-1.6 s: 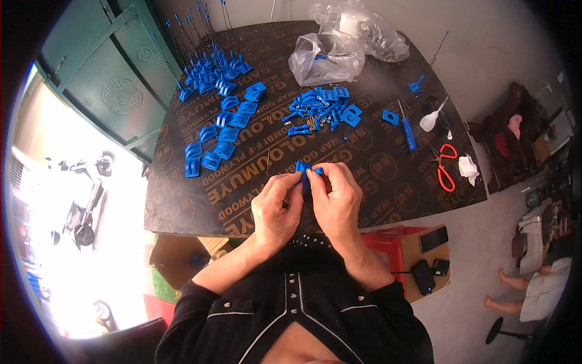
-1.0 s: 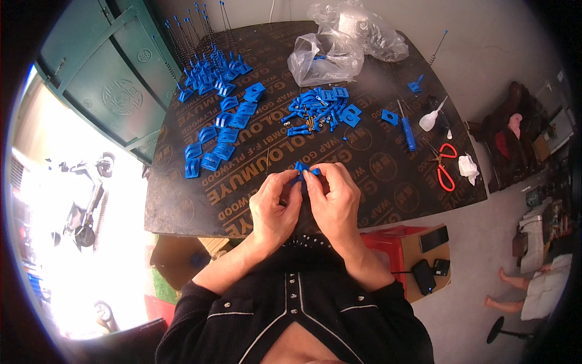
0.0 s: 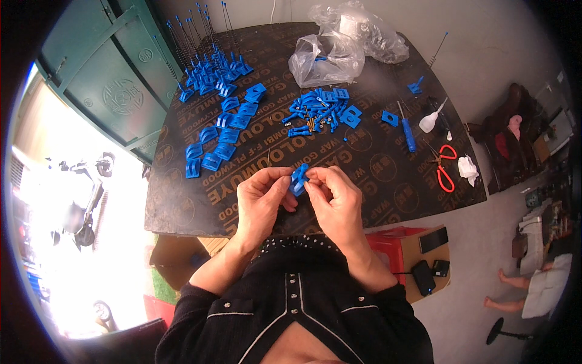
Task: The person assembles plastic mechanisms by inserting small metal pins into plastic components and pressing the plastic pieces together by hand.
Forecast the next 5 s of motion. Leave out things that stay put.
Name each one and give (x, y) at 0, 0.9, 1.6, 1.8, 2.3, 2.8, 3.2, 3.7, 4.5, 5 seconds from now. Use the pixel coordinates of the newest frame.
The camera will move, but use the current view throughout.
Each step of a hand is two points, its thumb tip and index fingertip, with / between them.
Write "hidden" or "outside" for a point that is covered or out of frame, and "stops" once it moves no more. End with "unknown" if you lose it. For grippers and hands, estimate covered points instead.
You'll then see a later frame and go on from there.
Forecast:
blue plastic hinged bracket assembly: (298, 179) (293, 189) (305, 192) (303, 194) (299, 197) (301, 197) (302, 196) (305, 195) (304, 191) (305, 182)
white glue bottle with long nozzle: (429, 121) (429, 121) (429, 121) (429, 121) (427, 119) (479, 87) (430, 121) stops
left hand: (286, 177)/(292, 173) (281, 180)/(290, 179) (290, 182)/(299, 181) (288, 185)/(296, 184) (282, 188)/(289, 187) (284, 189)/(291, 188) (286, 187)/(294, 187) (289, 186)/(296, 187) (289, 183)/(296, 181) (287, 174)/(296, 173)
right hand: (308, 186)/(310, 174) (304, 193)/(307, 179) (343, 186)/(349, 173) (423, 148)/(428, 144) (424, 120)/(429, 118) (475, 86)/(478, 87) (427, 122)/(434, 123) (424, 128)/(428, 123) (425, 132)/(435, 121) (368, 171)/(371, 165)

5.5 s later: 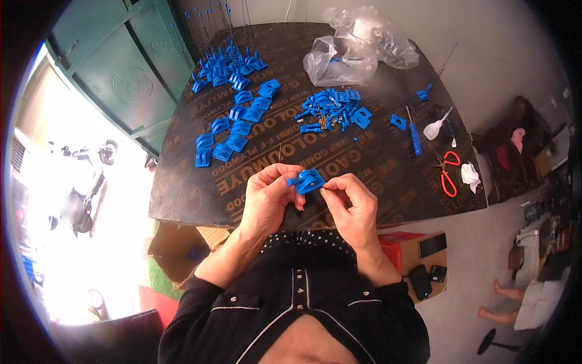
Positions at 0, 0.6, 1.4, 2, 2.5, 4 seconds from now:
blue plastic hinged bracket assembly: (307, 182) (303, 182) (306, 188) (306, 183) (308, 189) (316, 214)
left hand: (291, 173)/(299, 172) (290, 179)/(296, 174) (294, 183)/(301, 181) (290, 177)/(298, 176) (291, 183)/(299, 182) (298, 210)/(303, 203)
right hand: (325, 191)/(329, 189) (302, 201)/(307, 186) (318, 180)/(320, 174) (318, 188)/(318, 173) (313, 198)/(315, 176) (317, 225)/(319, 199)

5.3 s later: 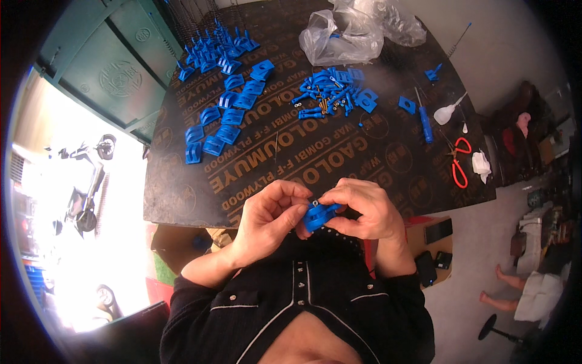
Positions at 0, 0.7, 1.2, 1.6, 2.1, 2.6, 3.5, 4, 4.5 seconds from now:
blue plastic hinged bracket assembly: (318, 216) (322, 210) (380, 199) (403, 185) (361, 193) (323, 212) (320, 221) stops
left hand: (303, 208)/(306, 194) (311, 194)/(316, 192) (379, 165)/(383, 178) (404, 159)/(405, 173) (347, 185)/(358, 186) (311, 201)/(319, 197) (313, 207)/(315, 204) (310, 207)/(313, 209) (311, 205)/(314, 209)
right hand: (325, 221)/(324, 200) (328, 217)/(330, 197) (385, 205)/(392, 187) (407, 192)/(416, 174) (364, 202)/(368, 179) (329, 220)/(332, 198) (322, 229)/(325, 208) stops

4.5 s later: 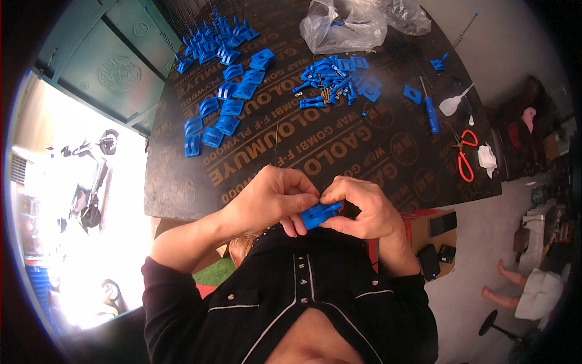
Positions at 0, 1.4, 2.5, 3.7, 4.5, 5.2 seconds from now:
blue plastic hinged bracket assembly: (318, 215) (327, 203) (323, 202) (322, 207) (321, 212) (319, 213)
left hand: (314, 198)/(316, 202) (306, 181)/(306, 181) (310, 193)/(314, 189) (309, 194)/(314, 192) (310, 200)/(314, 196) (310, 201)/(312, 199)
right hand: (322, 224)/(326, 203) (332, 215)/(335, 193) (326, 212)/(331, 193) (325, 216)/(330, 198) (325, 223)/(326, 202) (323, 223)/(326, 203)

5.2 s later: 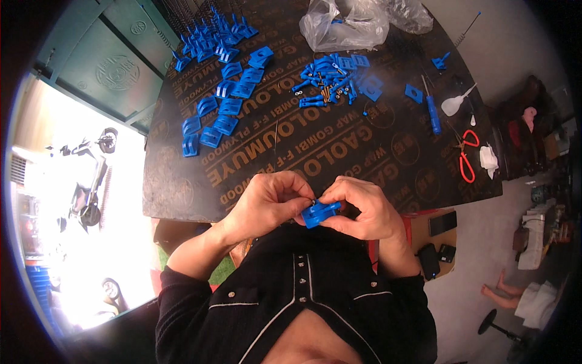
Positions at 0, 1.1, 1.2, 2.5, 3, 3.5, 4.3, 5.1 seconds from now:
left hand: (308, 202)/(311, 200) (308, 204)/(313, 201) (308, 205)/(313, 201) (303, 202)/(312, 194) (307, 200)/(314, 197) (307, 198)/(312, 195) (302, 188)/(306, 181) (307, 185)/(309, 181)
right hand: (322, 225)/(325, 204) (325, 227)/(328, 206) (325, 227)/(328, 206) (324, 224)/(328, 202) (324, 224)/(327, 203) (326, 223)/(330, 201) (326, 218)/(329, 198) (327, 214)/(331, 194)

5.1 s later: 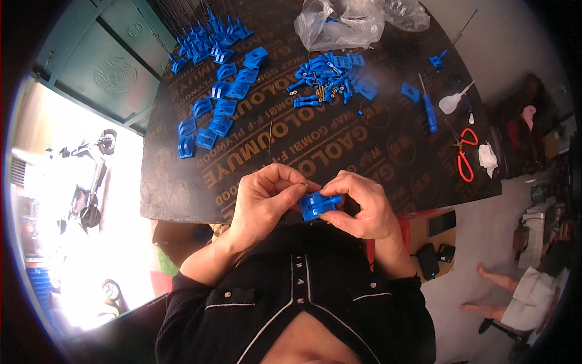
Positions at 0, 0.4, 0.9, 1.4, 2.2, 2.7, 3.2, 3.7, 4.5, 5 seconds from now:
left hand: (301, 186)/(304, 182) (305, 195)/(309, 193) (303, 199)/(309, 195) (303, 201)/(309, 199) (305, 210)/(311, 198) (305, 209)/(311, 195) (307, 212)/(313, 195) (311, 221)/(313, 193) (311, 221)/(314, 189) (306, 219)/(310, 194)

